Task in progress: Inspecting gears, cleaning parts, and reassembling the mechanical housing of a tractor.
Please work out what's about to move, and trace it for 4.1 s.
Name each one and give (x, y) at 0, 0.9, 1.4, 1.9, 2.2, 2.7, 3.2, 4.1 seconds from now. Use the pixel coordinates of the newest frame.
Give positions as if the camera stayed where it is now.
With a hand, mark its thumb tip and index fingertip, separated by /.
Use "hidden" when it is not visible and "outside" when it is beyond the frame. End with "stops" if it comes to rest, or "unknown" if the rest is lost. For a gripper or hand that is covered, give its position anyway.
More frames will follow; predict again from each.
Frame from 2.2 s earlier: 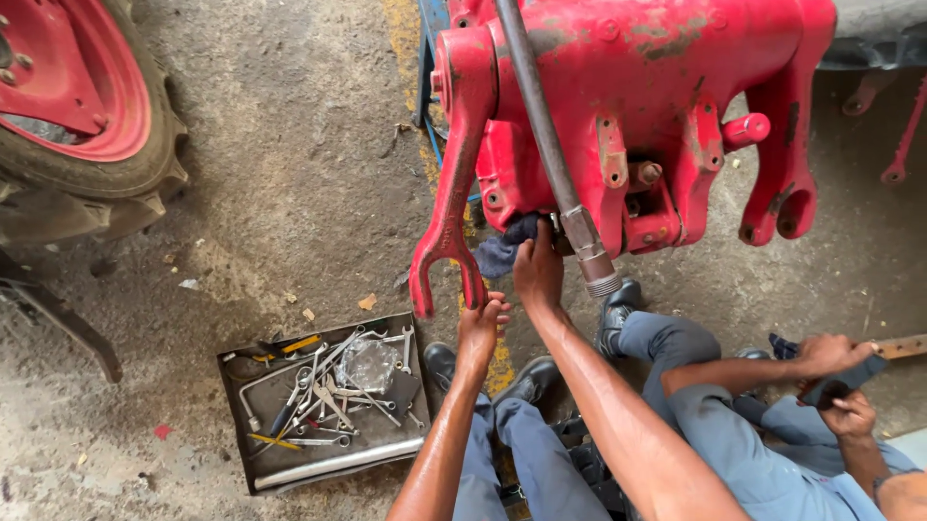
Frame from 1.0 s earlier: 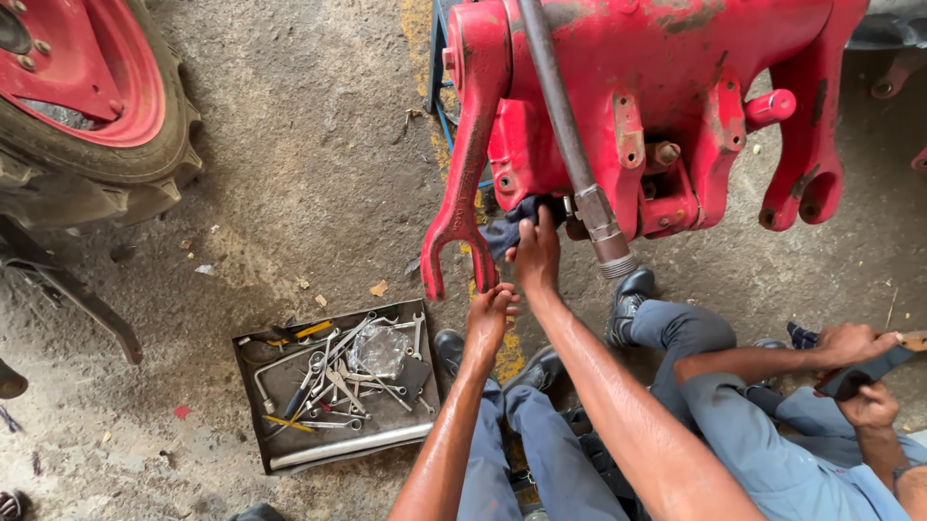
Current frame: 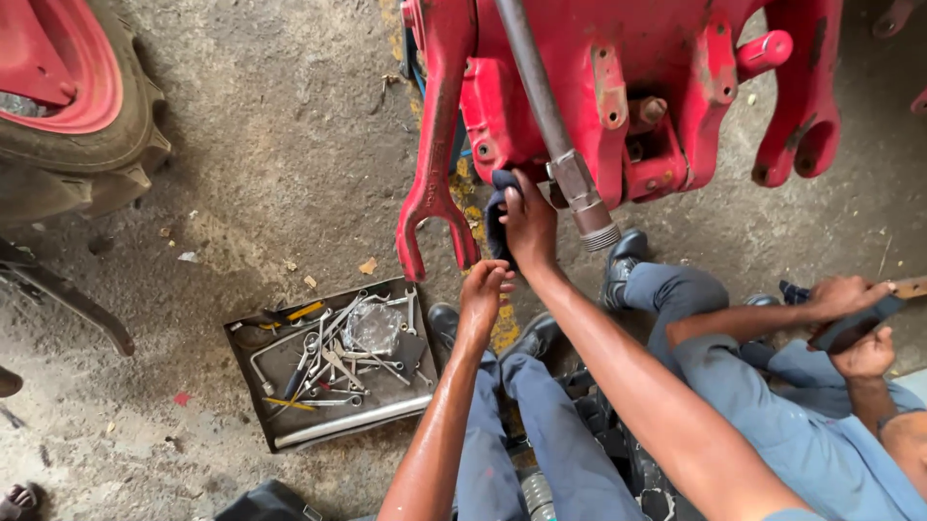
dark blue cleaning rag: (500, 214) (526, 241) (546, 178) (538, 226) (550, 190) (510, 178) (504, 203) (650, 456)
left hand: (501, 269)/(507, 266) (515, 252)/(520, 241) (562, 175)/(546, 179) (530, 216)/(538, 213) (561, 183)/(562, 177) (545, 195)/(536, 176) (541, 227)/(540, 222) (465, 467)/(505, 417)
right hand: (509, 190)/(510, 170) (530, 278)/(524, 266) (610, 145)/(602, 130) (570, 149)/(570, 132) (564, 151)/(563, 133) (568, 152)/(563, 133) (573, 147)/(569, 131) (870, 423)/(765, 379)

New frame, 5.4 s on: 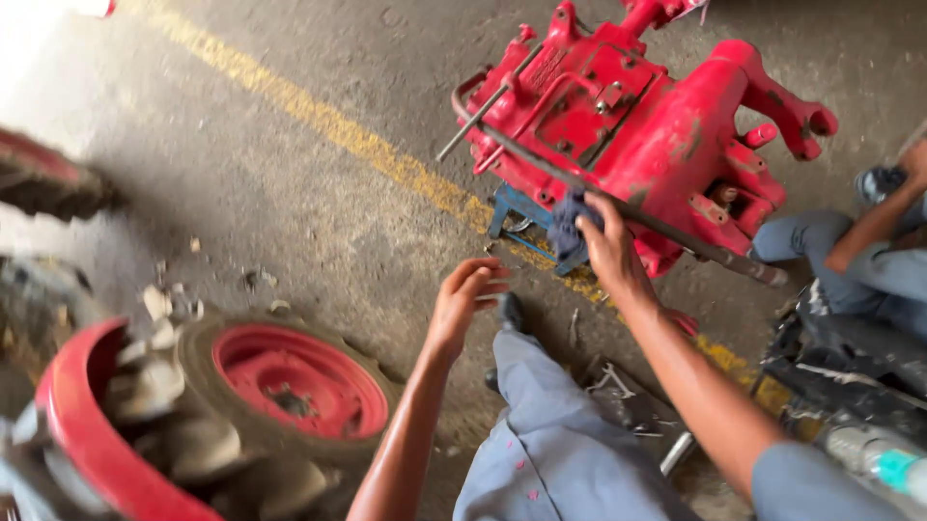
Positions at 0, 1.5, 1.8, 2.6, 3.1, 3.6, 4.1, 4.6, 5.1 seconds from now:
dark blue cleaning rag: (571, 227) (572, 211) (571, 211) (519, 187) (506, 185) (617, 225) (593, 197) (592, 224) (579, 194)
left hand: (480, 268)/(494, 260) (513, 172)/(527, 175) (508, 178)/(519, 181) (520, 193)/(536, 192) (523, 186)/(535, 195) (523, 189)/(533, 198) (555, 198)/(570, 188) (561, 182)/(581, 180) (560, 191)/(573, 180)
right hand: (578, 222)/(576, 203) (571, 206)/(587, 209) (567, 208)/(579, 211) (525, 193)/(522, 184) (517, 193)/(509, 184) (613, 240)/(613, 228) (578, 201)/(585, 197) (587, 222)/(598, 221) (574, 196)/(583, 195)

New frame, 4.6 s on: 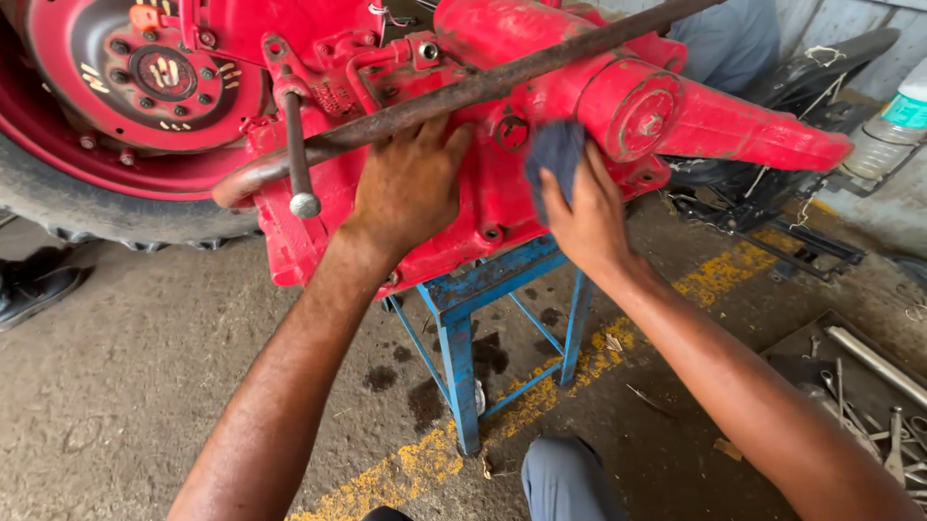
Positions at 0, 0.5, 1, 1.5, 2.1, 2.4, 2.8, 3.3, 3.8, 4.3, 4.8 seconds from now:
dark blue cleaning rag: (555, 159) (483, 194) (551, 176) (480, 196) (556, 202) (540, 208) (481, 258) (515, 242) (586, 178) (490, 199) (470, 167)
left hand: (443, 174)/(466, 125) (458, 195)/(455, 148) (448, 176)/(452, 147) (451, 177)/(452, 146) (445, 182)/(451, 153) (445, 178)/(452, 151) (449, 178)/(456, 151) (446, 183)/(457, 156) (454, 183)/(463, 161) (412, 161)/(430, 121) (418, 211)/(378, 158)
right hand: (545, 172)/(555, 140) (480, 204)/(489, 191) (541, 189)/(546, 170) (494, 242)/(481, 215) (572, 222)/(556, 207) (566, 228)/(547, 211) (508, 284)/(480, 271) (536, 267)/(513, 262) (583, 220)/(565, 199) (506, 227)/(487, 206) (478, 178)/(478, 141)

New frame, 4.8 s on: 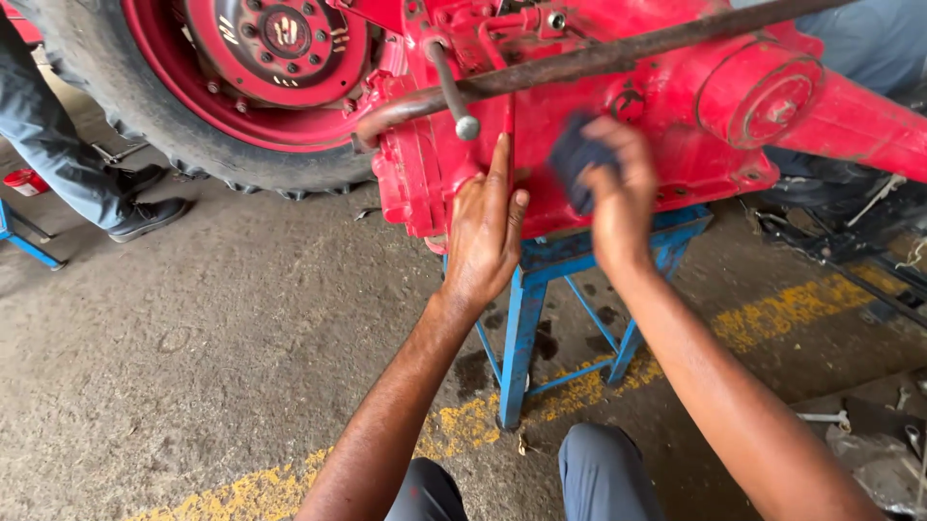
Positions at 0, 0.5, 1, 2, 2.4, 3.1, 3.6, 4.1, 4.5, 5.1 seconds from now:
dark blue cleaning rag: (578, 158) (543, 128) (574, 87) outside outside outside outside outside outside outside
left hand: (525, 192)/(497, 135) (523, 200)/(494, 145) (512, 185)/(477, 120) outside outside outside outside outside outside outside
right hand: (585, 170)/(592, 132) (552, 176)/(534, 146) (577, 140)/(577, 93) outside outside outside outside outside outside outside

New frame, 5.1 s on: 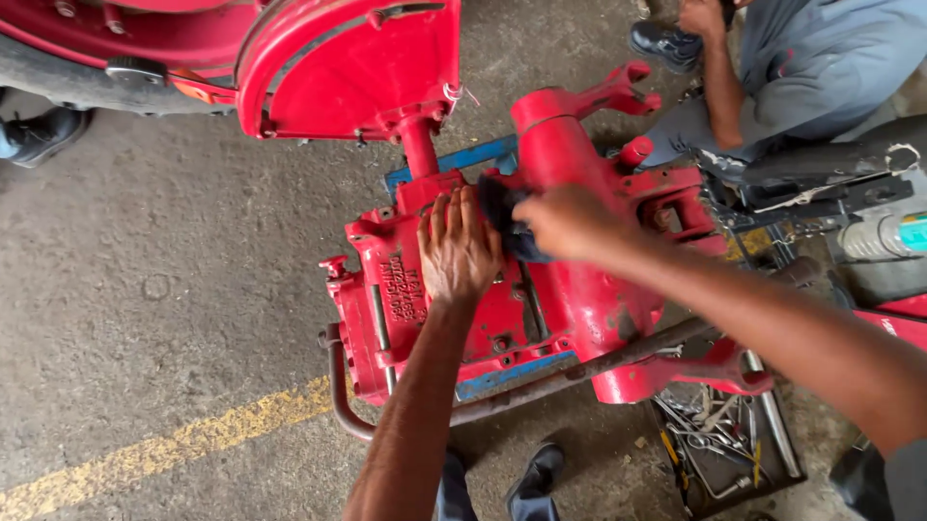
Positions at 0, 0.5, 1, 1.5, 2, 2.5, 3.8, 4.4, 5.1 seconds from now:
dark blue cleaning rag: (508, 217) (488, 173) (535, 144) (531, 130) (492, 123) (504, 161) (500, 194) (522, 247) (521, 262)
right hand: (537, 227)/(523, 219) (501, 190)/(496, 178) (510, 185)/(510, 181) (524, 164)/(524, 163) (511, 154)/(506, 134) (513, 154)/(514, 149) (519, 254)/(500, 217) (545, 306)/(528, 261) (551, 285)/(525, 253)

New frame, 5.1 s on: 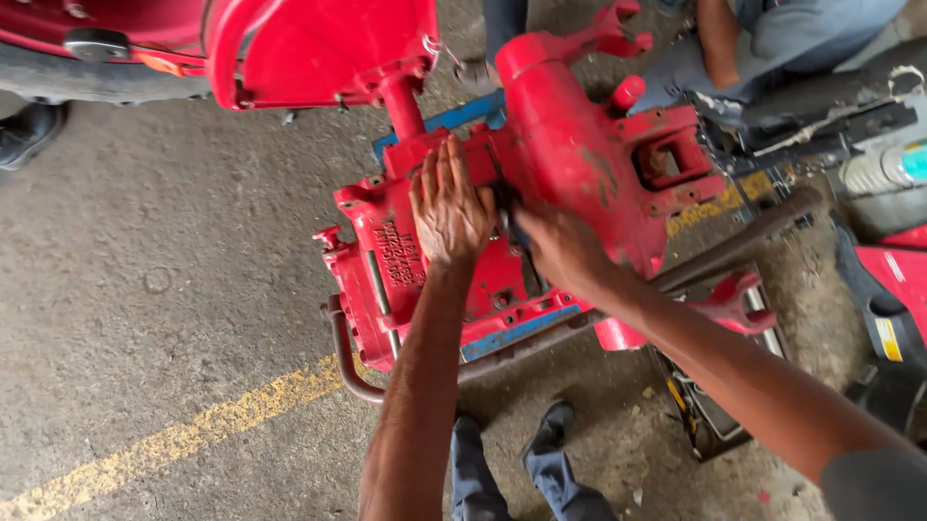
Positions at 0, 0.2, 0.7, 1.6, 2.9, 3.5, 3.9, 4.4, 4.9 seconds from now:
dark blue cleaning rag: (508, 214) (547, 275) (503, 259) (460, 316) (467, 145) (435, 181) (379, 148) (411, 165) (405, 136)
left hand: (478, 185)/(448, 135) (481, 185)/(449, 134) (484, 185)/(453, 137) (482, 182)/(455, 137) (400, 148)/(371, 144) (380, 157)/(374, 153) (374, 157)/(365, 155) (376, 153)/(365, 152) (389, 153)/(373, 152)
right hand: (541, 237)/(512, 205) (559, 254)/(549, 246) (523, 268)/(509, 256) (475, 317)/(444, 303) (462, 140)/(460, 120) (422, 171)/(415, 171) (411, 126)/(405, 139) (427, 146)/(416, 155) (432, 124)/(415, 136)

